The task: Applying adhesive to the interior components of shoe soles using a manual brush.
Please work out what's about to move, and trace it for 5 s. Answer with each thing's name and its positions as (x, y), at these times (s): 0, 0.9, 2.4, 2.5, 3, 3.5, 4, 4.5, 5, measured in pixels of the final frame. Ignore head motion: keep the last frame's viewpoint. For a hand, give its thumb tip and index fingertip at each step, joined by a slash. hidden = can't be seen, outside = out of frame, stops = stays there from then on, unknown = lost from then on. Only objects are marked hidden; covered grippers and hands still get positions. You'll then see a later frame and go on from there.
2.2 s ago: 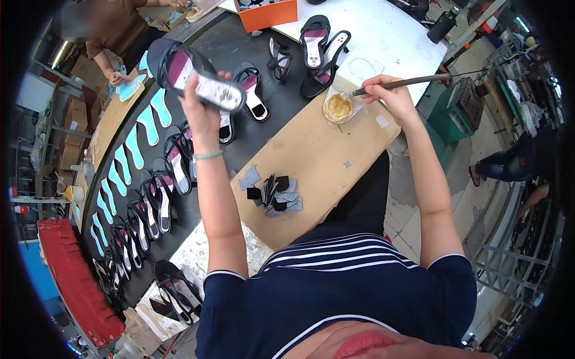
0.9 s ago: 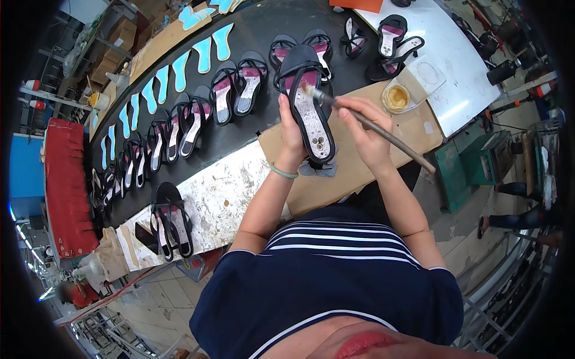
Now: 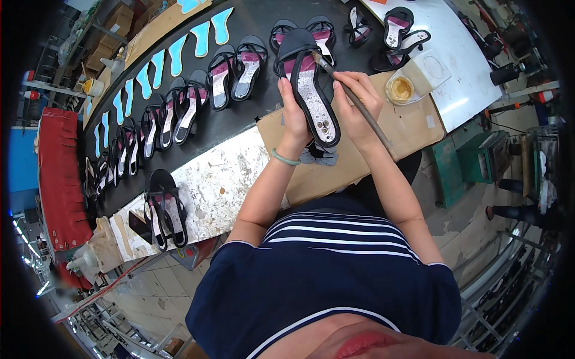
long wooden-handled glue brush: (352, 99) (358, 97) (379, 95) (370, 103) (348, 108) (335, 111) (322, 117) (310, 126) (303, 138)
black strappy sandal with pink and white insole: (307, 88) (308, 90) (308, 91) (308, 90) (301, 87) (297, 82) (292, 77) (282, 78) (277, 77)
left hand: (279, 80)/(308, 71) (280, 79)/(312, 75) (278, 80)/(316, 82) (278, 79)/(315, 79) (273, 83)/(303, 72) unknown
right hand: (338, 84)/(338, 74) (335, 82)/(334, 74) (351, 90)/(347, 81) (345, 87)/(342, 79) (332, 87)/(333, 77) (324, 88)/(327, 79) (312, 93)/(319, 82) (303, 102)/(310, 94) (295, 107)/(301, 104)

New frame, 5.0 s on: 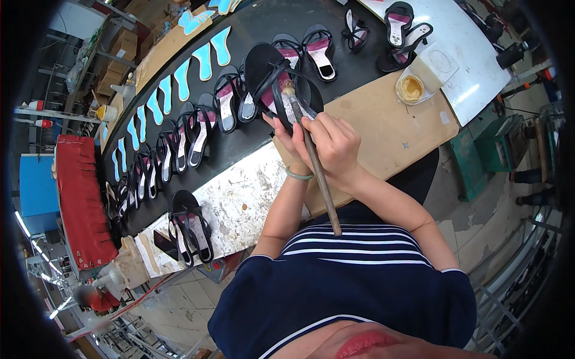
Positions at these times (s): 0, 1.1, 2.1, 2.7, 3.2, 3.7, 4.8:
long wooden-handled glue brush: (313, 157) (340, 185) (370, 171) (448, 92) (463, 105) (404, 122) (369, 66)
black strappy sandal with pink and white insole: (282, 94) (277, 102) (268, 102) (276, 101) (265, 102) (303, 101) (305, 111)
left hand: (275, 121)/(280, 109) (263, 120)/(259, 98) (241, 117)/(253, 96) (248, 103)/(269, 90) (236, 106)/(255, 89) (263, 96)/(300, 84) (263, 98)/(310, 94)
right hand: (301, 127)/(307, 123) (321, 159)/(325, 154) (350, 164)/(354, 166) (427, 92)/(423, 88) (449, 98)/(442, 94) (398, 124)/(390, 115) (341, 77)/(334, 73)

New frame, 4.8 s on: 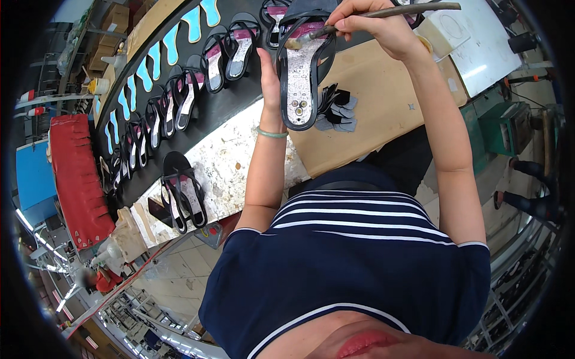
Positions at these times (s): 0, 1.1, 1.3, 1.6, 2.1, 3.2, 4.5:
long wooden-handled glue brush: (373, 16) (374, 73) (375, 81) (378, 60) (351, 43) (347, 44) (349, 68)
black strappy sandal with pink and white insole: (301, 63) (285, 56) (284, 55) (293, 58) (309, 70) (349, 93) (225, 87)
left hand: (255, 49)/(306, 46) (241, 49)/(281, 34) (241, 49)/(282, 34) (247, 43)/(293, 32) (280, 30)/(327, 37) (329, 55)/(353, 58) (196, 89)/(225, 75)
right hand: (340, 26)/(333, 22) (339, 77)/(334, 76) (341, 85)/(335, 84) (346, 81)/(339, 79) (343, 73)/(329, 71) (352, 79)/(333, 86) (359, 93)/(361, 83)

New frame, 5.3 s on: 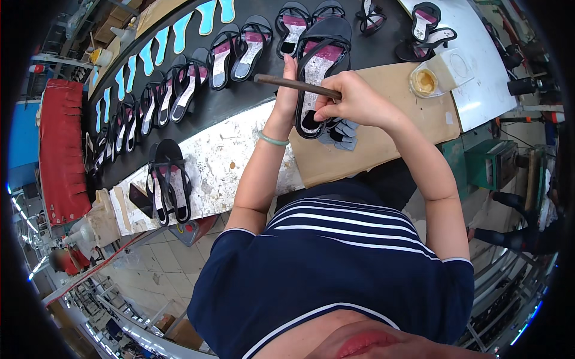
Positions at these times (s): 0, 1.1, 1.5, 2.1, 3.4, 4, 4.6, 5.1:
long wooden-handled glue brush: (310, 88) (461, 32) (498, 102) (473, 84) (444, 93) (389, 94) (380, 89) (384, 83)
black strappy sandal with pink and white insole: (319, 74) (364, 37) (361, 18) stops
black strappy sandal with pink and white insole: (370, 16) (429, 4) (442, 89) (309, 62) (330, 65) (337, 62) stops
small black heel pad: (310, 120) (368, 58) (362, 33) stops
left hand: (283, 53)/(326, 60) (351, 22)/(366, 26) (374, 24)/(366, 16) (278, 47)/(327, 53) (296, 42)/(338, 49) (309, 44)/(350, 50) stops
right hand: (319, 118)/(321, 109) (448, 25)/(448, 29) (483, 112)/(473, 99) (459, 67)/(449, 80) (471, 96)/(453, 88) (373, 72)/(372, 63) (364, 70)/(366, 60) (369, 66)/(368, 57)

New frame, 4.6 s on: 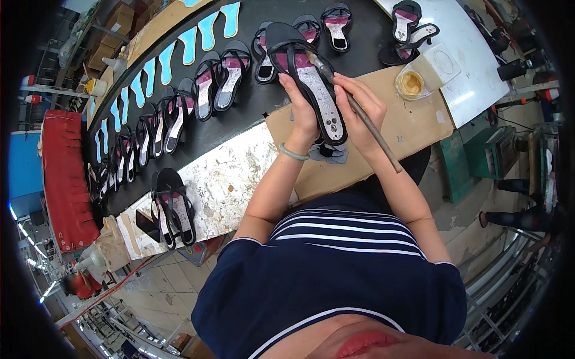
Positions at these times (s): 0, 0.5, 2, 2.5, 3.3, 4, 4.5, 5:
long wooden-handled glue brush: (355, 108) (359, 101) (369, 78) (386, 60) (395, 75) (381, 122) (399, 82) (392, 57)
black strappy sandal with pink and white insole: (308, 83) (309, 84) (318, 88) (321, 90) (310, 78) (279, 61) (306, 63) (339, 90)
left hand: (276, 75)/(321, 70) (277, 74)/(320, 68) (286, 75)/(331, 71) (286, 78)/(327, 71) (269, 70)/(308, 57) (233, 55)/(270, 33) (266, 37)/(312, 35) (340, 39)/(366, 63)
right hand: (337, 90)/(338, 79) (341, 85)/(339, 75) (344, 68)/(338, 62) (351, 59)/(344, 56) (358, 69)/(352, 70) (353, 111)/(347, 105) (367, 87)/(361, 85) (378, 84)/(362, 82)

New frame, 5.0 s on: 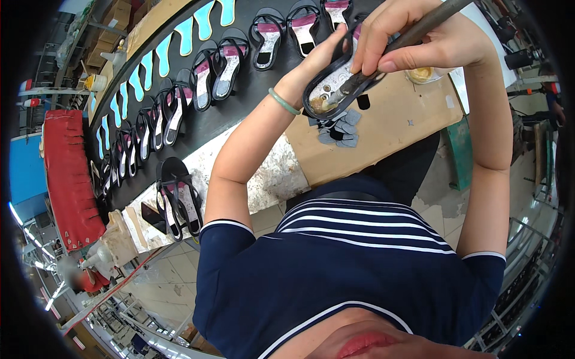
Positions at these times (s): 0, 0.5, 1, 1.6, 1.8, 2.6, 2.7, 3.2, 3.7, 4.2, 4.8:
long wooden-handled glue brush: (400, 43) (401, 47) (434, 47) (361, 67) (357, 69) (342, 91) (340, 94) (345, 106) (359, 119) (367, 129) (377, 139)
black strappy sandal with pink and white insole: (343, 76) (364, 93) (305, 58) (307, 54) (306, 55) (285, 58) (281, 57) (276, 57) (270, 63) (271, 63) (263, 63)
left hand: (342, 23)/(370, 47) (372, 65)/(383, 75) (276, 36)/(318, 39) (273, 44)/(316, 36) (273, 45)/(315, 34) (267, 68)/(286, 45) (264, 72)/(283, 48) (270, 77)/(270, 54) (261, 85)/(261, 61) (254, 87)/(253, 58) (244, 87)/(253, 50)
right hand: (385, 72)/(367, 70) (397, 77)/(373, 80) (436, 52)/(422, 39) (341, 59)/(338, 47) (341, 59)/(340, 47) (322, 71)/(328, 59) (320, 73)/(328, 62) (324, 83)/(331, 74) (336, 89)/(341, 84) (344, 104)/(351, 96) (358, 118)/(363, 110)

